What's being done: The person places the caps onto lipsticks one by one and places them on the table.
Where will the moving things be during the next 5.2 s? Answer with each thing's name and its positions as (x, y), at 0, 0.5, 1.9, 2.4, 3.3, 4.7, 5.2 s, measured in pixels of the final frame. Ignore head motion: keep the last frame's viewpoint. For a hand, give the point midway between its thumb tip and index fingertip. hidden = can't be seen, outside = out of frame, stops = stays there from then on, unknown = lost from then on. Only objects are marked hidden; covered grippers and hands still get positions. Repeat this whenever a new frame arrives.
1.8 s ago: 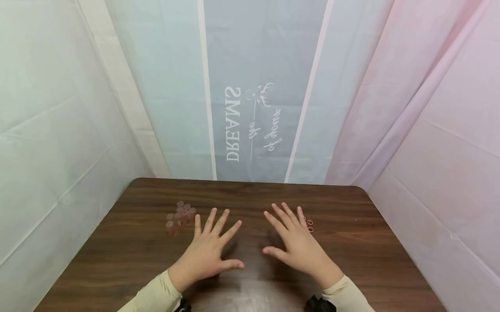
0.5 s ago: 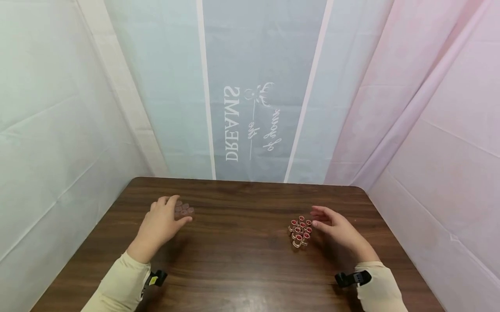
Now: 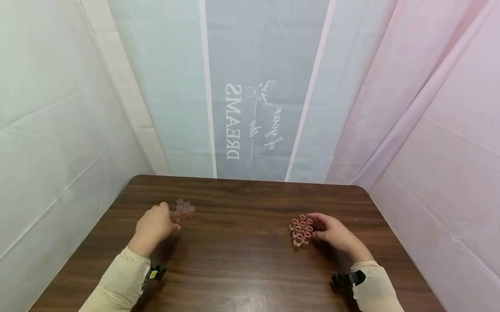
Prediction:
red lipstick in gold tube: (309, 223) (308, 223) (321, 203) (277, 220) (255, 248) stops
clear plastic lipstick cap: hidden (172, 217) hidden hidden (226, 232) (258, 240) (257, 243)
left hand: (173, 222) (171, 225) (177, 219) (195, 222) (234, 237) (261, 243) (260, 246)
right hand: (313, 228) (312, 229) (322, 211) (279, 228) (258, 254) stops

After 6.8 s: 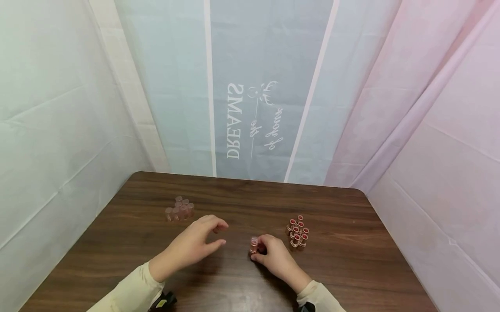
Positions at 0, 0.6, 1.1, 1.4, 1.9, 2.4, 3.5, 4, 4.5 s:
red lipstick in gold tube: (253, 249) (251, 241) (230, 209) (224, 207) stops
clear plastic lipstick cap: (254, 243) (252, 235) (230, 203) (224, 201) stops
clear plastic lipstick cap: (170, 214) (170, 214) (170, 214) (170, 214) (170, 214) (170, 214) (167, 211) (166, 204) (164, 201)
left hand: (229, 238) (215, 226) (190, 208) (174, 203) (170, 208) (171, 210) (171, 214) (170, 206) (168, 202)
right hand: (257, 256) (253, 248) (231, 216) (226, 212) (225, 212) (241, 208) (316, 229) (309, 237) (309, 241)

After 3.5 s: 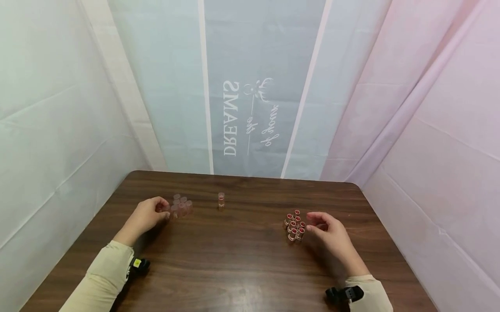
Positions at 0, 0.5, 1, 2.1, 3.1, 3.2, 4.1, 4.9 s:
red lipstick in gold tube: (302, 226) (302, 226) (302, 227) (295, 200) (241, 220) stops
clear plastic lipstick cap: (166, 209) (164, 202) (163, 199) (179, 205) (211, 207) (217, 202) (242, 209) (242, 215)
left hand: (169, 212) (168, 204) (166, 200) (184, 207) (217, 208) (222, 205) (245, 210) (246, 216)
right hand: (312, 223) (306, 231) (306, 235) (298, 210) (245, 229) stops

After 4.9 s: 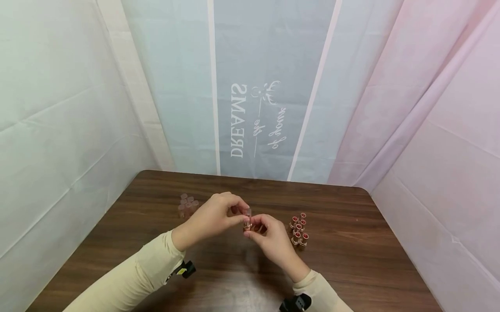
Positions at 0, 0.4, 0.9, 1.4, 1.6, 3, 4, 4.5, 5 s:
red lipstick in gold tube: (248, 225) (247, 224) (253, 220) (247, 193) (244, 193) (239, 204) stops
clear plastic lipstick cap: (248, 217) (247, 216) (255, 213) (251, 187) (247, 187) (239, 198) stops
clear plastic lipstick cap: (181, 211) (181, 211) (181, 211) (181, 211) (181, 211) (181, 211) (181, 209) (187, 204) (193, 203)
left hand: (251, 219) (240, 221) (211, 212) (188, 199) (184, 201) (182, 211) (181, 208) (189, 202) (196, 201)
right hand: (248, 231) (249, 232) (254, 230) (247, 203) (245, 201) (260, 191) (311, 224) (309, 241) (306, 248)

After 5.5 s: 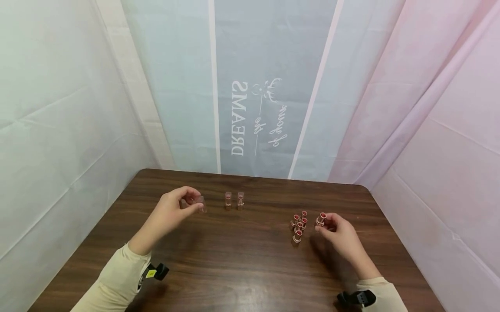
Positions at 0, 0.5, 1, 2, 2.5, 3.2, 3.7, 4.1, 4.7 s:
red lipstick in gold tube: (320, 220) (291, 200) (257, 216) (252, 222) (251, 224) (252, 224) (256, 220) (258, 220) (260, 203)
clear plastic lipstick cap: (201, 205) (206, 208) (212, 215) (251, 205) (252, 213) (253, 216) (258, 212) (261, 212) (262, 196)
left hand: (203, 204) (210, 209) (217, 216) (254, 209) (256, 214) (256, 220) (236, 222) (225, 221) (213, 212)
right hand: (322, 226) (290, 212) (260, 226) (254, 231) (253, 231) (253, 232) (257, 229) (260, 229) (261, 209)

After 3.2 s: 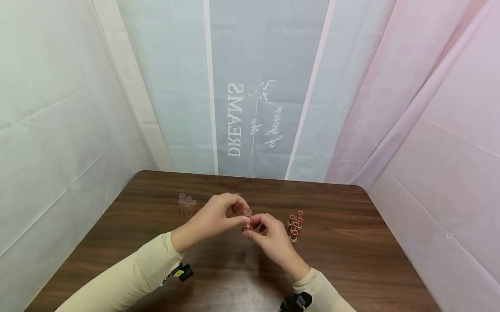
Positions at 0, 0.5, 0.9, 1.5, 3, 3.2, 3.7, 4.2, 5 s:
red lipstick in gold tube: (247, 223) (251, 219) (253, 219) (256, 202) (248, 203) stops
clear plastic lipstick cap: (248, 215) (253, 211) (256, 211) (258, 195) (249, 197) stops
left hand: (251, 219) (231, 221) (220, 220) (209, 212) (186, 199) (185, 198) (187, 197) (185, 196) (182, 204)
right hand: (248, 231) (252, 228) (255, 228) (256, 208) (252, 205) (257, 194) (275, 204) (286, 202) (306, 196)

